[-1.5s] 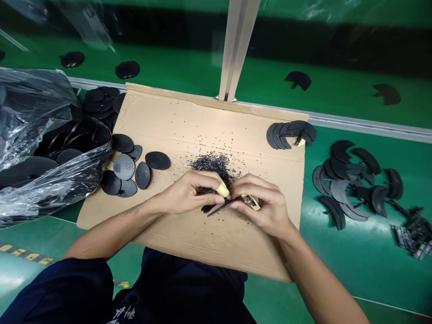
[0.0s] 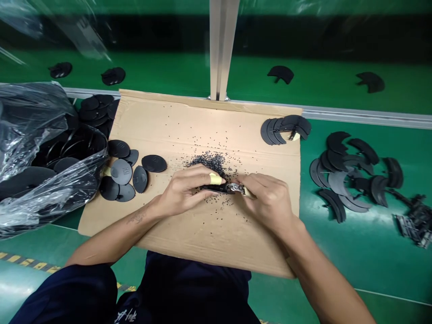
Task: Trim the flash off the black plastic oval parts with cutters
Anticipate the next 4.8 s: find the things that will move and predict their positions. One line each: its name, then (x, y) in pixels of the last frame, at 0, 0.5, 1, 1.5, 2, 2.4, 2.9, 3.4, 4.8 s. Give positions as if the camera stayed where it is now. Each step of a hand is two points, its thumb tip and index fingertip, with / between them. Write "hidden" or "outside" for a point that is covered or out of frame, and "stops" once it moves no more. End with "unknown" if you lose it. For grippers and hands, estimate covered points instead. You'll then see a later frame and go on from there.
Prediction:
yellow-handled cutters: (238, 189) (243, 179) (250, 203) (238, 187) (237, 190) (237, 184) (244, 176) (240, 182) (256, 179)
black oval part with rim: (217, 188) (215, 184) (217, 186) (223, 191) (225, 194) (225, 193) (175, 76) (170, 76) (140, 71)
black crescent piece: (281, 73) (281, 73) (281, 73) (281, 73) (281, 73) (281, 73) (281, 73) (281, 73) (231, 188)
left hand: (218, 190)/(225, 181) (215, 182)/(225, 173) (203, 176)/(220, 176) (214, 186)/(224, 180) (214, 190)/(224, 184) (216, 190)/(223, 187) (168, 67)/(174, 80) (183, 76)/(179, 81) (154, 164)/(159, 155)
right hand: (241, 183)/(233, 184) (242, 176)/(236, 175) (227, 197)/(225, 197) (241, 179)/(233, 177) (248, 180)/(236, 184) (246, 178)/(234, 177) (246, 173)/(241, 170) (246, 182)/(242, 179) (237, 174)/(239, 176)

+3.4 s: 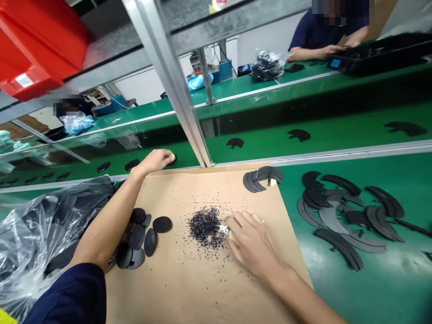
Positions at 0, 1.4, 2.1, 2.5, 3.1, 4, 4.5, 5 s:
yellow-handled cutters: (226, 230) (231, 225) (233, 223) (230, 225) (228, 227) (228, 242) (224, 246) (222, 248)
black oval part with rim: (170, 160) (149, 171) stops
black plastic oval part: (162, 224) (157, 222) (205, 231) (199, 232) (206, 238) (197, 237) (195, 240) (194, 244)
black crescent piece: (236, 142) (230, 227) (229, 241) (228, 246) (227, 248) (222, 239) (225, 245) (223, 250)
left hand: (178, 159)/(176, 161) (157, 224)/(161, 216) (195, 234)/(210, 232) (204, 234)/(204, 215) (205, 238)/(210, 217) (205, 241)/(207, 227) (202, 244)/(206, 229) (203, 247)/(203, 237)
right hand: (232, 230)/(227, 227) (216, 223)/(219, 224) (214, 223)/(223, 227) (212, 228)/(219, 229) (211, 229)/(217, 231) (215, 237)/(209, 237) (216, 241)/(205, 238) (214, 243)/(204, 243)

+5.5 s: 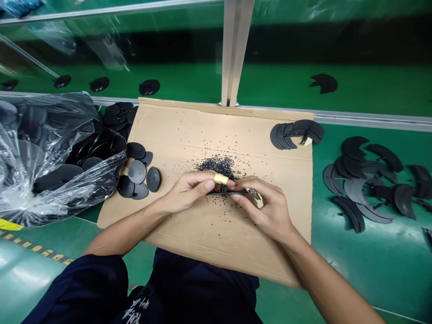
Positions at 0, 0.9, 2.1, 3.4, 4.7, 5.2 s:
yellow-handled cutters: (255, 197) (259, 203) (238, 191) (240, 192) (249, 182) (241, 190)
black plastic oval part: (221, 189) (224, 193) (223, 195) (223, 194) (202, 152) (190, 92)
black crescent piece: (229, 192) (232, 196) (225, 197) (225, 198) (205, 153) (192, 93)
left hand: (217, 182)/(234, 186) (230, 198)/(234, 183) (224, 194)/(235, 189) (216, 188)/(230, 183) (196, 152)/(204, 150) (201, 89)/(194, 94)
right hand: (231, 194)/(232, 191) (236, 197)/(238, 189) (251, 185)/(242, 187) (242, 188)/(233, 178) (251, 180)/(245, 172) (248, 192)/(243, 184)

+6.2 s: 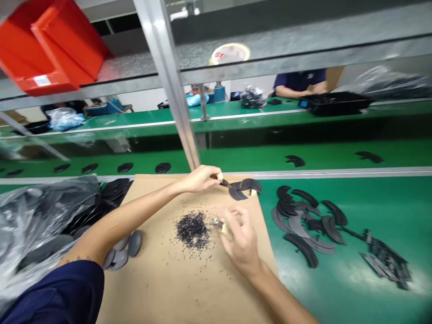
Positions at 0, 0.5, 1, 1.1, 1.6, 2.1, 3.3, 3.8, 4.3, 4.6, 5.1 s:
yellow-handled cutters: (222, 226) (214, 224) (213, 224) (213, 226) (211, 227) (212, 235) (208, 227) (204, 236) (205, 238) (204, 233) (200, 250)
black plastic oval part: (134, 243) (134, 243) (166, 218) (183, 221) (194, 230) (189, 233) (184, 233) (188, 238) (189, 238) (191, 237) (193, 236)
black crescent piece: (228, 184) (205, 225) (201, 232) (201, 235) (202, 238) (198, 234) (188, 234) (190, 238) (190, 238) (192, 238) (194, 238)
left hand: (219, 179)/(219, 181) (151, 212)/(154, 214) (165, 215)/(165, 207) (180, 216)/(179, 212) (194, 226)/(195, 218) (193, 232)/(196, 220) (187, 233)/(189, 226) (188, 237)/(192, 227) (190, 239)/(193, 229) (190, 235)/(194, 227) (183, 230)/(192, 226)
right hand: (224, 222)/(218, 206) (202, 222)/(204, 219) (200, 221)/(205, 226) (198, 224)/(202, 226) (197, 227)/(201, 227) (200, 231)/(199, 230) (201, 229)/(197, 219) (203, 234)/(198, 231) (208, 234)/(202, 235) (209, 232)/(202, 228) (198, 242)/(192, 240)

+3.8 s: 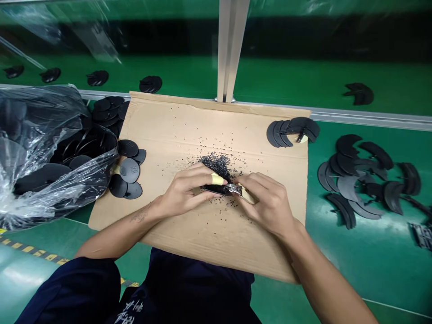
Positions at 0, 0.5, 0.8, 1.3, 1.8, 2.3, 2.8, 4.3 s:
yellow-handled cutters: (239, 191) (239, 192) (236, 185) (235, 207) (241, 188) (239, 191) (243, 183) (225, 202)
black plastic oval part: (216, 188) (218, 189) (218, 186) (220, 185) (224, 191) (225, 194) (224, 190) hidden
black crescent piece: (219, 190) (221, 191) (221, 188) (222, 187) (227, 194) (229, 197) (227, 193) hidden
left hand: (221, 192)/(228, 182) (225, 196)/(229, 184) (222, 188)/(228, 180) (211, 179)/(223, 177) (210, 184)/(226, 180) (214, 189)/(228, 183) (218, 189)/(227, 182) (288, 106)/(275, 108)
right hand: (238, 188)/(231, 183) (244, 189)/(234, 187) (243, 185)/(234, 179) (232, 197)/(225, 195) (246, 183)/(235, 179) (251, 186)/(239, 186) (253, 177)/(241, 173) (237, 197)/(234, 198)

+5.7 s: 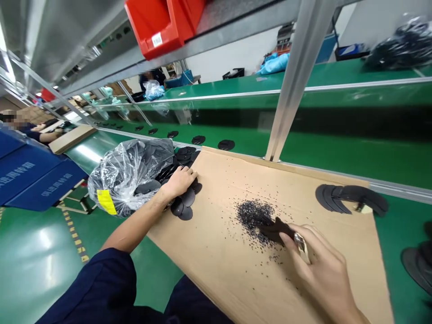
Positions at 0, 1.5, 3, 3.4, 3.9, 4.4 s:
black plastic oval part: (192, 179) (288, 229) (288, 223) (287, 222) (288, 230) (282, 232)
black crescent piece: (275, 230) (281, 237) (278, 237) (279, 236) (280, 239) (275, 236)
left hand: (187, 179)/(193, 178) (274, 229)/(271, 216) (273, 213)/(266, 207) (266, 213)/(262, 205) (269, 223)/(271, 213) (268, 227)/(272, 221)
right hand: (283, 231)/(281, 227) (286, 233)/(286, 237) (282, 236)/(285, 239) (284, 234)/(286, 238) (283, 234)/(283, 236) (279, 237)/(278, 230)

